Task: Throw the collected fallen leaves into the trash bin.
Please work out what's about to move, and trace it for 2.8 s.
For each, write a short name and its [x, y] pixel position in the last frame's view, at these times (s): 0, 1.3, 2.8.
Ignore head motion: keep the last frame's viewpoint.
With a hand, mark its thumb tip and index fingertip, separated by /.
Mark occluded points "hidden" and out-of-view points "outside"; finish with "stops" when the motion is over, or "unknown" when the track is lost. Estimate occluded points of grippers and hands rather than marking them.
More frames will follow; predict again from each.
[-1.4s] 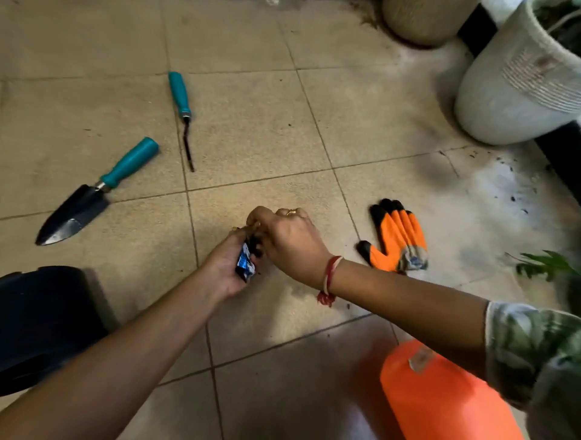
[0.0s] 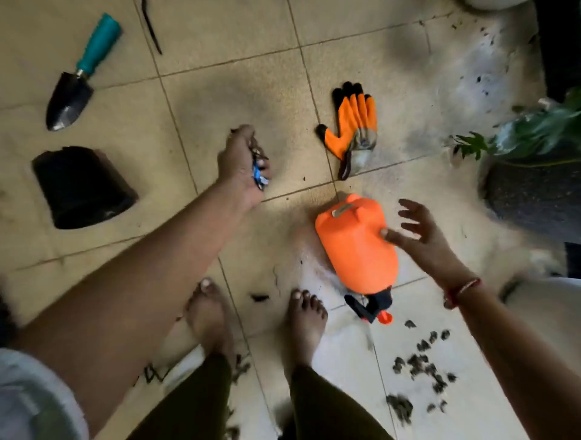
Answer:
orange pump sprayer: [359, 252] [362, 240] [230, 182]
crumpled blue foil wrapper: [259, 172] [251, 375] [185, 424]
left hand: [257, 131]/[251, 146] [234, 334]/[233, 356] [161, 398]/[161, 420]
right hand: [373, 232]/[394, 201] [361, 305]/[361, 297] [251, 311]/[271, 275]

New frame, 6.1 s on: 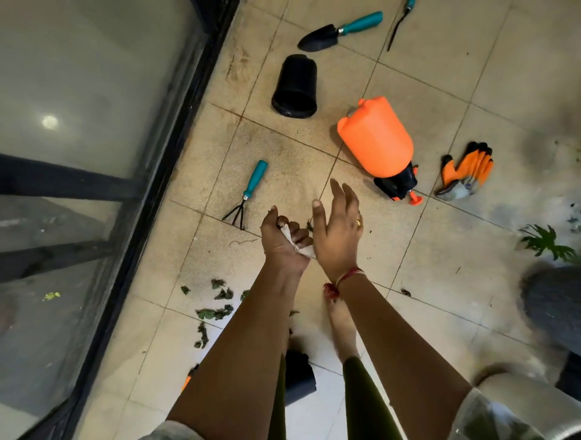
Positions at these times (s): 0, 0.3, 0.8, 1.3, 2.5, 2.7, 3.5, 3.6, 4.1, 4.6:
white paper tissue: [298, 243] [279, 251] [304, 298] outside [211, 339] [217, 309] [165, 313] [160, 317] [151, 340] [163, 333]
bunch of wilted green leaves: [214, 310] [214, 310] [214, 310] [214, 310] [214, 310] [214, 310] [214, 310] [214, 310] [205, 321] [213, 296]
left hand: [278, 210]/[289, 225] [259, 213]/[261, 232] [288, 254]/[289, 281] [313, 386]/outside [208, 307]/[200, 328] [210, 283]/[206, 298] [152, 293]/[151, 304] [147, 296]/[145, 310] [135, 319]/[134, 337] [148, 312]/[146, 328]
right hand: [318, 200]/[330, 181] [357, 231]/[364, 215] [371, 326]/[374, 304] outside/[413, 418] [301, 279]/[305, 259] [297, 246]/[308, 224] [216, 271]/[214, 251] [212, 269]/[212, 247] [194, 346]/[181, 327] [191, 315]/[179, 298]

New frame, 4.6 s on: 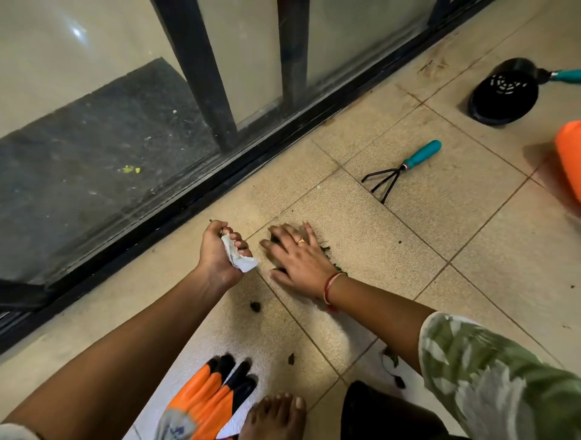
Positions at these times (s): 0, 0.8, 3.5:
bunch of wilted green leaves: [320, 254] [331, 254] [328, 210]
left hand: [231, 226]/[225, 236] [239, 217]/[234, 228] unknown
right hand: [270, 271]/[267, 241] [287, 303]/[285, 287] [328, 178]/[332, 194]

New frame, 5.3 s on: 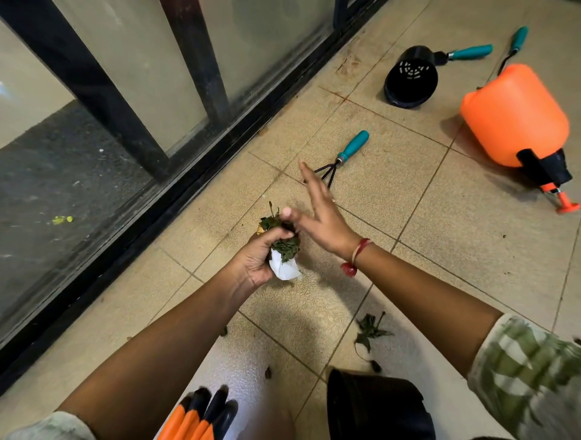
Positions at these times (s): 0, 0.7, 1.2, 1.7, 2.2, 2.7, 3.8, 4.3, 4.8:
white paper tissue: [283, 267] [300, 270] [278, 251] [210, 283] [236, 278] [288, 271] [258, 281] [329, 274] [439, 287]
bunch of wilted green leaves: [282, 239] [301, 245] [274, 228] [203, 260] [231, 255] [287, 247] [257, 256] [330, 251] [449, 267]
clump of wilted leaves and stems: [369, 330] [369, 330] [369, 330] [369, 330] [369, 330] [412, 308] [420, 320] [479, 344] [543, 369]
left hand: [297, 239]/[296, 232] [308, 246]/[305, 236] [285, 226]/[272, 219] [212, 253]/[207, 250] [240, 254]/[233, 250] [298, 247]/[288, 236] [267, 256]/[254, 244] [342, 253]/[330, 240] [457, 264]/[461, 261]
right hand: [281, 209]/[301, 157] [354, 362]/[341, 332] [324, 317]/[312, 306] [256, 367]/[248, 352] [287, 326]/[287, 317] [384, 273]/[386, 264] [390, 279]/[393, 279] [423, 299]/[425, 299] [571, 338]/outside

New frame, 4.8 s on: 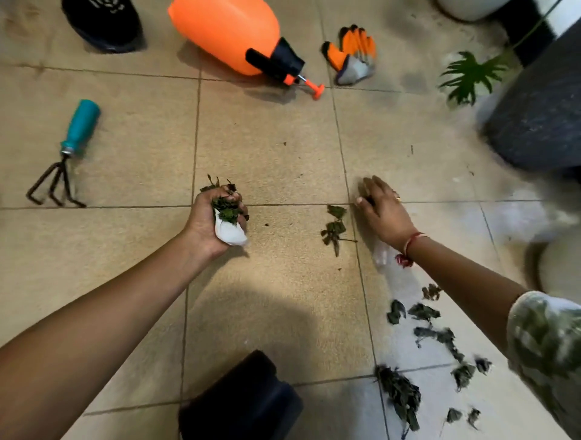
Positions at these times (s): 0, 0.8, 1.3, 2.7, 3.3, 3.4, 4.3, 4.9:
white paper tissue: [230, 232] [266, 244] [283, 253] [282, 256] [270, 257] [270, 255] [294, 266] [316, 254]
bunch of wilted green leaves: [226, 208] [268, 221] [287, 231] [286, 234] [274, 233] [272, 233] [300, 245] [309, 227]
clump of wilted leaves and stems: [334, 230] [334, 230] [334, 230] [334, 230] [328, 247] [321, 245] [338, 224] [327, 235]
clear plastic scrap: [380, 254] [380, 254] [380, 254] [380, 254] [331, 214] [306, 212] [335, 210] [324, 229]
left hand: [235, 199]/[230, 196] [277, 218]/[267, 205] [297, 230]/[289, 217] [299, 231]/[288, 219] [284, 229]/[279, 221] [284, 227]/[279, 219] [312, 243]/[312, 240] [301, 181]/[341, 205]
right hand: [358, 199]/[363, 180] [373, 232]/[376, 210] [388, 323]/[417, 276] [371, 268]/[398, 231] [306, 260]/[316, 205] [301, 255]/[302, 215] [325, 190]/[328, 189] [316, 181]/[332, 208]

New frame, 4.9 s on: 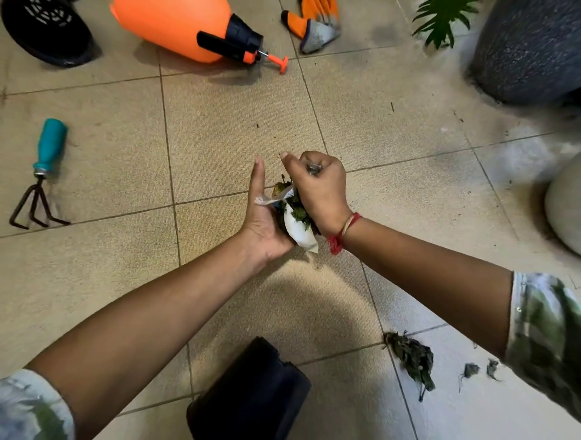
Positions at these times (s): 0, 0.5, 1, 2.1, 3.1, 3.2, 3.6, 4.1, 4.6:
white paper tissue: [300, 230] [287, 233] [284, 239] [248, 246] [262, 249] [266, 252] [278, 257] [282, 248] [269, 264]
bunch of wilted green leaves: [287, 204] [290, 212] [292, 214] [254, 227] [270, 231] [274, 233] [286, 234] [292, 228] [280, 240]
clump of wilted leaves and stems: [301, 207] [295, 220] [298, 222] [257, 233] [273, 238] [277, 239] [289, 241] [296, 233] [285, 248]
left hand: [268, 157]/[317, 175] [302, 167]/[329, 166] [312, 191]/[324, 190] [263, 220]/[255, 214] [277, 222]/[270, 221] [280, 224]/[273, 222] [298, 222]/[295, 215] [303, 215]/[305, 214] [297, 218]/[284, 226]
right hand: [285, 154]/[304, 179] [290, 161]/[280, 184] [278, 171]/[301, 136] [289, 219]/[285, 194] [347, 254]/[343, 256] [337, 241]/[332, 242] [294, 205]/[292, 199] [311, 227]/[303, 190] [440, 276]/[454, 237]

